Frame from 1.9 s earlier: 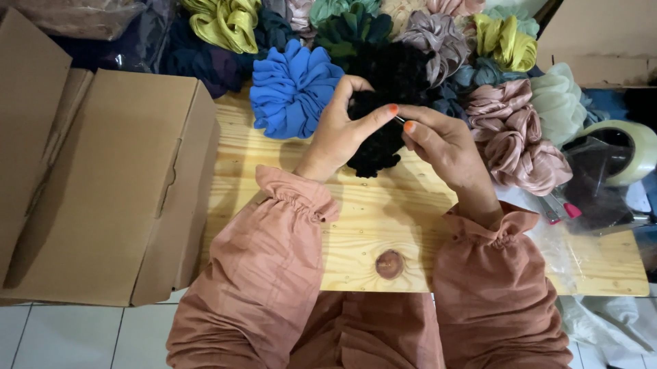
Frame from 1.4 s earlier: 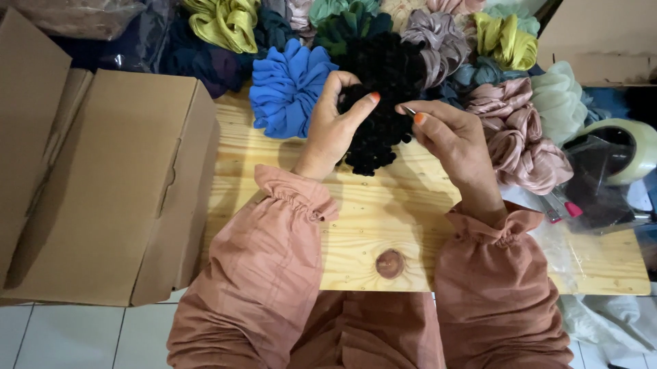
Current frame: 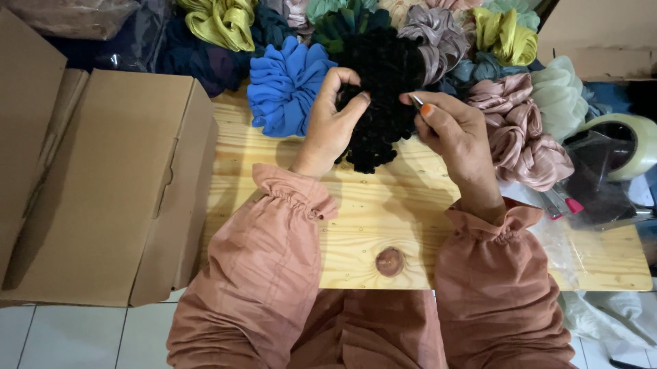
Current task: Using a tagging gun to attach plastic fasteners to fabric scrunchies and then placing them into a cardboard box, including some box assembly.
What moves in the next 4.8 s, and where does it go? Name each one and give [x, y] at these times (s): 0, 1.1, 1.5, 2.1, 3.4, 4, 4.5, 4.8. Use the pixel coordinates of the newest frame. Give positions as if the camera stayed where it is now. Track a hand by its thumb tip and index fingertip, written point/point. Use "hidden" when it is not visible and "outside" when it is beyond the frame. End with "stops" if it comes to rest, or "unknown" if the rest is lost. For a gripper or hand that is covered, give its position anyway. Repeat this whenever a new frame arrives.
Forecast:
small metal thread snips: [418, 101] [421, 98] [419, 101] [407, 94] [399, 102] [404, 102] [403, 107] [402, 108]
left hand: [366, 92]/[359, 81] [385, 105]/[368, 87] [379, 108]/[373, 83] [370, 103]/[364, 93] [372, 100]/[367, 74] [364, 113]/[365, 82] [376, 93]/[366, 81] [373, 99]/[363, 86]
right hand: [424, 106]/[405, 99] [428, 102]/[410, 99] [424, 106]/[408, 100] [417, 97]/[397, 94] [409, 104]/[396, 102] [414, 105]/[397, 100] [411, 109]/[398, 104] [412, 110]/[398, 109]

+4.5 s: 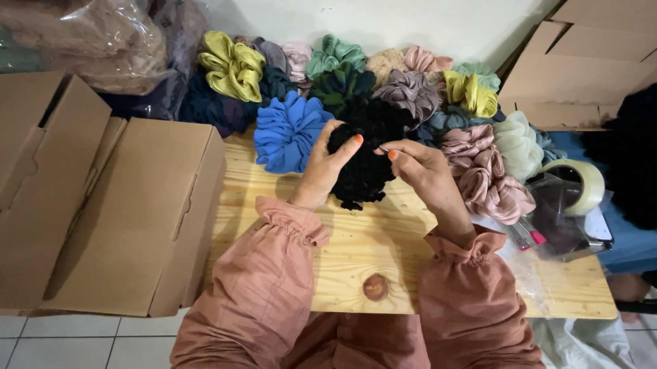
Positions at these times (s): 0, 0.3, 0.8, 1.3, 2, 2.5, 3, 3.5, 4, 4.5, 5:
left hand: [362, 139]/[354, 129] [360, 143]/[352, 133] [350, 150]/[349, 134] [350, 150]/[348, 130] [354, 154]/[357, 114] [359, 150]/[359, 121] [349, 142]/[344, 125] [356, 148]/[354, 134] [357, 154]/[354, 142] [358, 155]/[359, 140] [365, 141]/[346, 137]

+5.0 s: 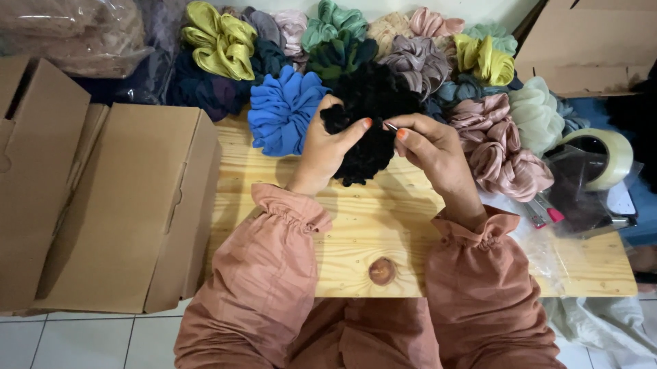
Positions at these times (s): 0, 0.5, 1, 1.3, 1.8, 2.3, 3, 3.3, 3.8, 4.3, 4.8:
right hand: [399, 131]/[385, 122] [394, 130]/[385, 133] [395, 128]/[386, 134] [395, 129]/[388, 138] [396, 130]/[385, 130] [398, 132]/[385, 124] [396, 132]/[385, 126] [393, 133]/[382, 127] [390, 134]/[381, 129] [392, 136]/[383, 131] [391, 136]/[383, 133]

